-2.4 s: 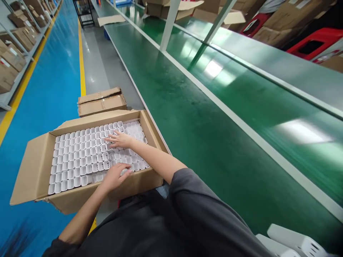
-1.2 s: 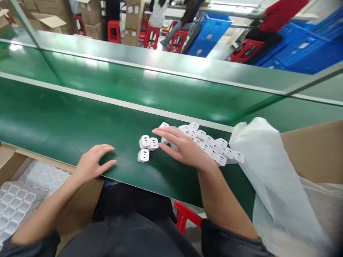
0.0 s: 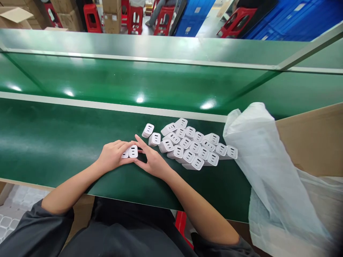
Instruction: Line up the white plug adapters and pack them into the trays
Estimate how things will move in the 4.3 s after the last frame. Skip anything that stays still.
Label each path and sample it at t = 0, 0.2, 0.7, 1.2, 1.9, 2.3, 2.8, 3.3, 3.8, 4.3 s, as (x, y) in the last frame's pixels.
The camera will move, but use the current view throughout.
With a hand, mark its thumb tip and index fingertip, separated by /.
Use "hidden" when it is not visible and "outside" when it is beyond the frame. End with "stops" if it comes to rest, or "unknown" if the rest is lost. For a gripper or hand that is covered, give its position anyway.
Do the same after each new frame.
bunch of three white plug adapter shells: (129, 152) (125, 148) (125, 154) (82, 198) outside outside hidden hidden hidden hidden
left hand: (136, 158)/(134, 144) (134, 153)/(128, 140) (122, 136)/(135, 143) (59, 229)/(67, 217) (67, 247)/(66, 237) (71, 241)/(70, 231) (67, 234)/(68, 226) (125, 171)/(129, 165) (153, 146)/(159, 120) (158, 146)/(162, 129)
right hand: (134, 159)/(136, 135) (137, 157)/(137, 139) (132, 158)/(128, 148) (105, 186)/(82, 186) outside outside (26, 239)/(26, 244) (128, 180)/(118, 167) (183, 172)/(188, 159) (165, 152)/(170, 135)

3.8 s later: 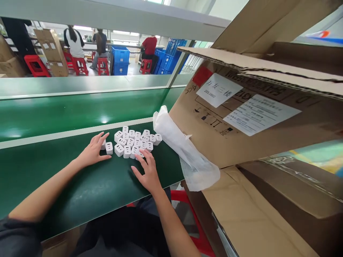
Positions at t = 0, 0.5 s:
left hand: (110, 155)/(108, 134) (114, 153)/(113, 139)
right hand: (134, 165)/(134, 154) (120, 156)/(119, 142)

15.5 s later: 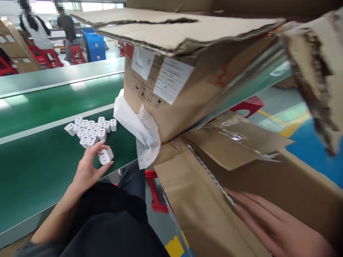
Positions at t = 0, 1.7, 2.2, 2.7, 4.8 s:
white translucent packing sheet: (140, 130) (140, 130) (140, 130) (144, 134) outside
right hand: (229, 207)/(218, 189) (260, 238)/(263, 235) (254, 234)/(257, 232) unknown

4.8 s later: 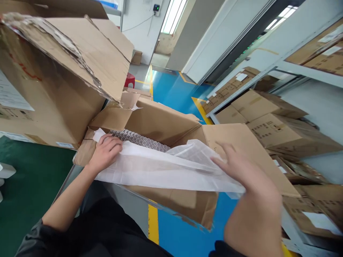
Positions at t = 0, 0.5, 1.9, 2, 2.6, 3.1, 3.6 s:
white translucent packing sheet: (166, 166) (158, 167) (155, 153) (153, 154) (144, 154) (143, 152) (142, 151)
left hand: (116, 147)/(120, 150) (115, 152)/(120, 148) (117, 147)/(118, 138) (116, 148)/(118, 138) (116, 149)/(117, 139) (116, 150)/(116, 141) (116, 150)/(116, 142)

